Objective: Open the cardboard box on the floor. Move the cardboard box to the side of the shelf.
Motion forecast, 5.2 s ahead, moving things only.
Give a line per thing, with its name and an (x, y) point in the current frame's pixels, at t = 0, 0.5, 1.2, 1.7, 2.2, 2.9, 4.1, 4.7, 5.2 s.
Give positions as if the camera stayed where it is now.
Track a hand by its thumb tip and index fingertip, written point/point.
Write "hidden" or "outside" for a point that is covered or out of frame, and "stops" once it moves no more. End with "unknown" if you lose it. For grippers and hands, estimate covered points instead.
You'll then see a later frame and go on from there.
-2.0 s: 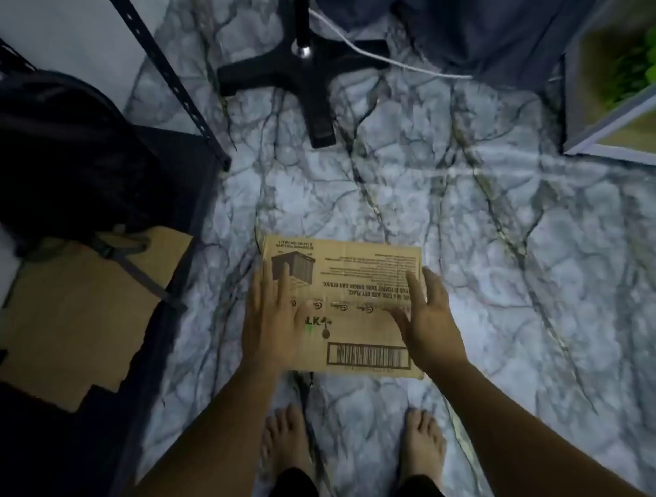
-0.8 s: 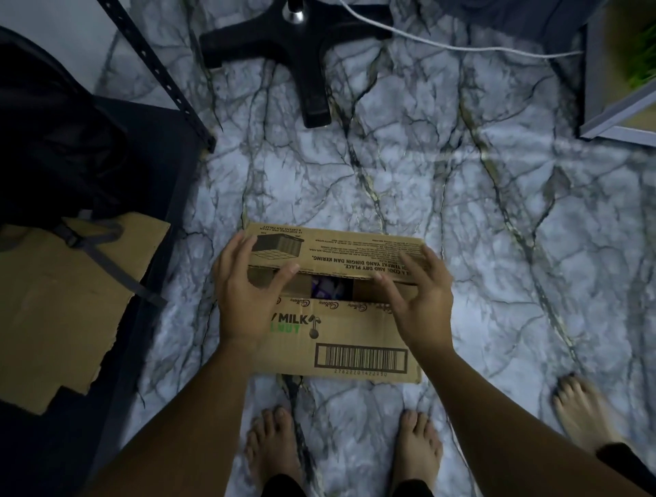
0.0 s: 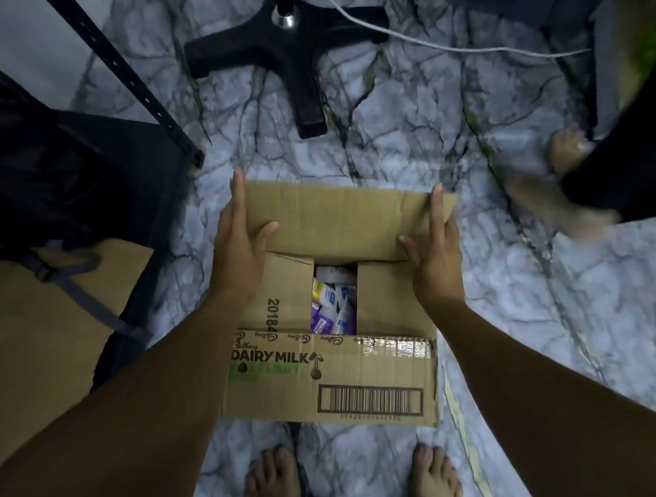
brown cardboard box: (335, 313) (338, 315) (333, 348) (333, 335) (334, 335) (333, 341) (332, 333) (332, 492) hidden
left hand: (272, 220)/(235, 174) (274, 291)/(255, 268) (227, 459)/(219, 430) (257, 493)/(233, 450) (302, 388)/(266, 345) (248, 365)/(255, 316) (235, 355)/(237, 286) outside/(95, 448) unknown
right hand: (405, 233)/(435, 187) (409, 297)/(419, 272) (430, 488)/(422, 472) outside/(413, 474) (374, 408)/(394, 370) (405, 386)/(406, 330) (438, 364)/(435, 305) outside/(528, 375) unknown

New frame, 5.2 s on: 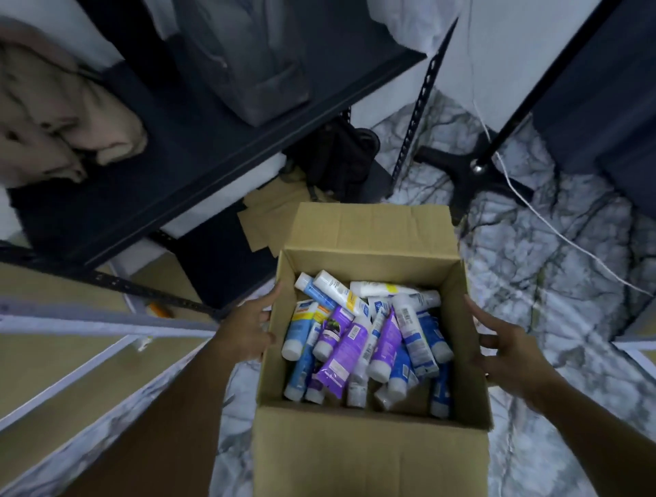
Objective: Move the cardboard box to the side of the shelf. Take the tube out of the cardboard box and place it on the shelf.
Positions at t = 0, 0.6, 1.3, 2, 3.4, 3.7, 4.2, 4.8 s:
brown cardboard box: (372, 340) outside outside (182, 416) (227, 394) stops
blue tube with white cap: (299, 329) (299, 329) (299, 329) (299, 329) (299, 329) (203, 372) (193, 384) (81, 398)
purple tube with white cap: (344, 357) (344, 357) (344, 357) (344, 357) (344, 357) (232, 391) (225, 385) (99, 407)
left hand: (277, 340)/(278, 284) outside/(35, 495) outside (147, 394)/(168, 348) (215, 369)/(221, 351) (226, 379)/(222, 355) (210, 383)/(214, 366) (95, 407)/(89, 390)
right hand: (476, 359)/(464, 300) (320, 485)/(278, 420) (224, 491)/(204, 423) (279, 458)/(275, 400) (267, 388)/(274, 364) (246, 386)/(243, 370) (238, 388)/(242, 374) (108, 406)/(120, 390)

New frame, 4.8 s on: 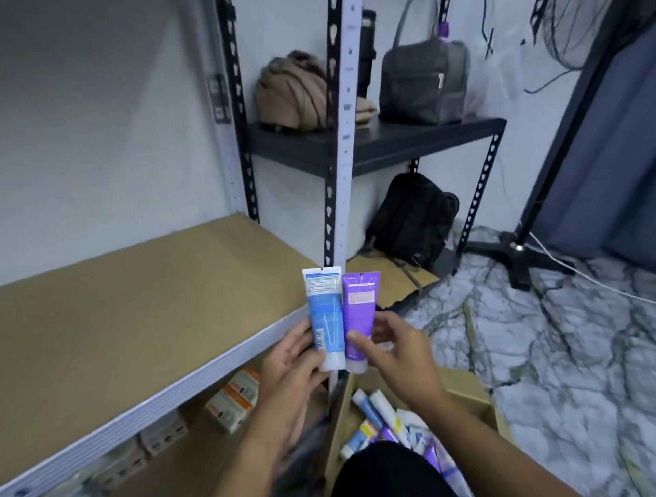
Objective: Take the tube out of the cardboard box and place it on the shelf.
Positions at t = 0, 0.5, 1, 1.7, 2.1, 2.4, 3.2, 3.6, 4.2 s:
blue tube with white cap: (326, 317) (211, 242) (198, 274) (188, 236) (188, 211) (190, 201) stops
purple tube with white cap: (360, 319) (244, 242) (234, 260) (221, 225) (214, 200) (214, 194) stops
blue tube with white cap: (367, 409) (367, 409) (367, 409) (367, 409) (367, 409) (367, 409) (367, 409) (367, 409) (373, 426)
left hand: (323, 354)/(322, 321) (220, 280)/(204, 249) (204, 308)/(190, 279) (204, 270)/(191, 243) (202, 236)/(191, 220) (204, 220)/(186, 209) (283, 296)/(289, 290) (366, 400)/(372, 389) (367, 404)/(373, 385)
right hand: (353, 336)/(360, 320) (251, 261)/(268, 246) (234, 282)/(256, 265) (228, 257)/(228, 237) (217, 225)/(218, 211) (211, 215)/(221, 202) (291, 299)/(294, 295) (425, 403)/(426, 396) (395, 431)/(400, 420)

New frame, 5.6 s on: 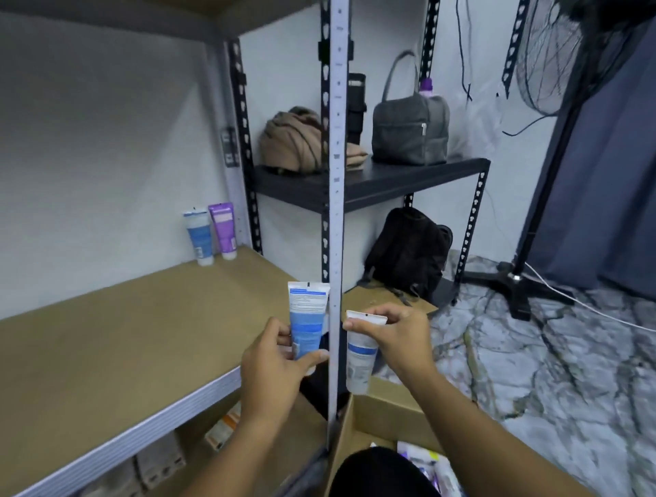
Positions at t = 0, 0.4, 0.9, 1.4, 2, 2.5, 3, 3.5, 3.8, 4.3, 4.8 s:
blue tube with white cap: (306, 325) (191, 305) (142, 315) (143, 316) (135, 283) (126, 256) stops
white tube with blue and yellow label: (362, 351) (250, 321) (197, 304) (211, 303) (180, 272) (164, 249) stops
blue tube with white cap: outside outside outside outside outside outside outside outside outside (361, 487) (367, 489)
left hand: (330, 356)/(299, 341) (219, 331)/(177, 328) (179, 337)/(132, 339) (167, 346)/(138, 331) (156, 310)/(132, 305) (148, 274)/(125, 272) (149, 288)/(134, 282) (312, 337)/(312, 328) (384, 413)/(384, 398) (366, 467)/(364, 461) (376, 467)/(373, 471)
right hand: (344, 324)/(359, 322) (222, 290)/(238, 280) (168, 275)/(186, 268) (194, 345)/(216, 314) (175, 303)/(180, 284) (161, 273)/(167, 260) (173, 279)/(180, 273) (315, 342)/(319, 339) (432, 412)/(434, 395) (437, 467)/(445, 470) (445, 496)/(450, 468)

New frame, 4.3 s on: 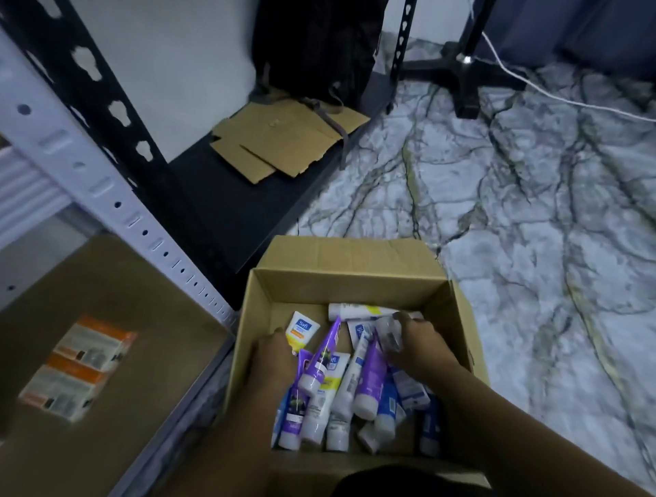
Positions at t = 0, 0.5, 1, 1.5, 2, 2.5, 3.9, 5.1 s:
blue tube with white cap: (287, 374) (295, 371) (302, 311) hidden hidden hidden hidden hidden
white tube with blue and yellow label: (398, 350) (386, 340) (407, 315) (346, 371) hidden hidden hidden hidden
left hand: (290, 351)/(288, 343) (304, 345)/(301, 348) (319, 324)/(304, 296) (231, 306)/(81, 225) unknown
right hand: (380, 335)/(389, 330) (390, 361)/(394, 326) (400, 318)/(416, 306) (325, 293)/(347, 222) unknown

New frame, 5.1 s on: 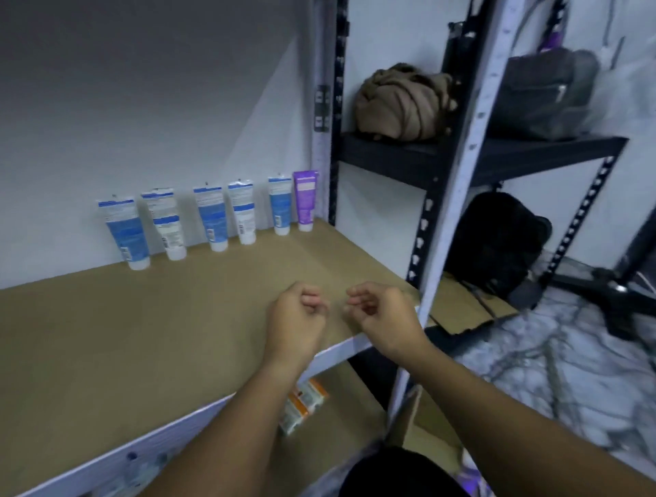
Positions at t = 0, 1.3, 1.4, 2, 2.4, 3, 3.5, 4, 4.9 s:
purple tube with white cap: hidden (462, 491) (464, 489) (463, 410) (433, 339) (265, 289) (261, 291) (265, 272) (289, 216)
white tube with blue and yellow label: hidden outside outside (517, 426) (485, 365) (327, 278) (313, 277) (313, 265) (320, 213)
left hand: (321, 308)/(323, 300) outside/(469, 491) outside/(467, 486) (486, 426)/(458, 393) (467, 343)/(420, 310) (301, 282)/(251, 260) (298, 313)/(258, 286) (288, 307)/(263, 291) (303, 239)/(287, 227)
right hand: (348, 310)/(348, 299) outside/(528, 475) outside/(529, 473) (525, 411)/(523, 405) (495, 332)/(498, 330) (327, 236)/(330, 231) (315, 263)/(327, 235) (308, 296)/(316, 268) (317, 236)/(322, 217)

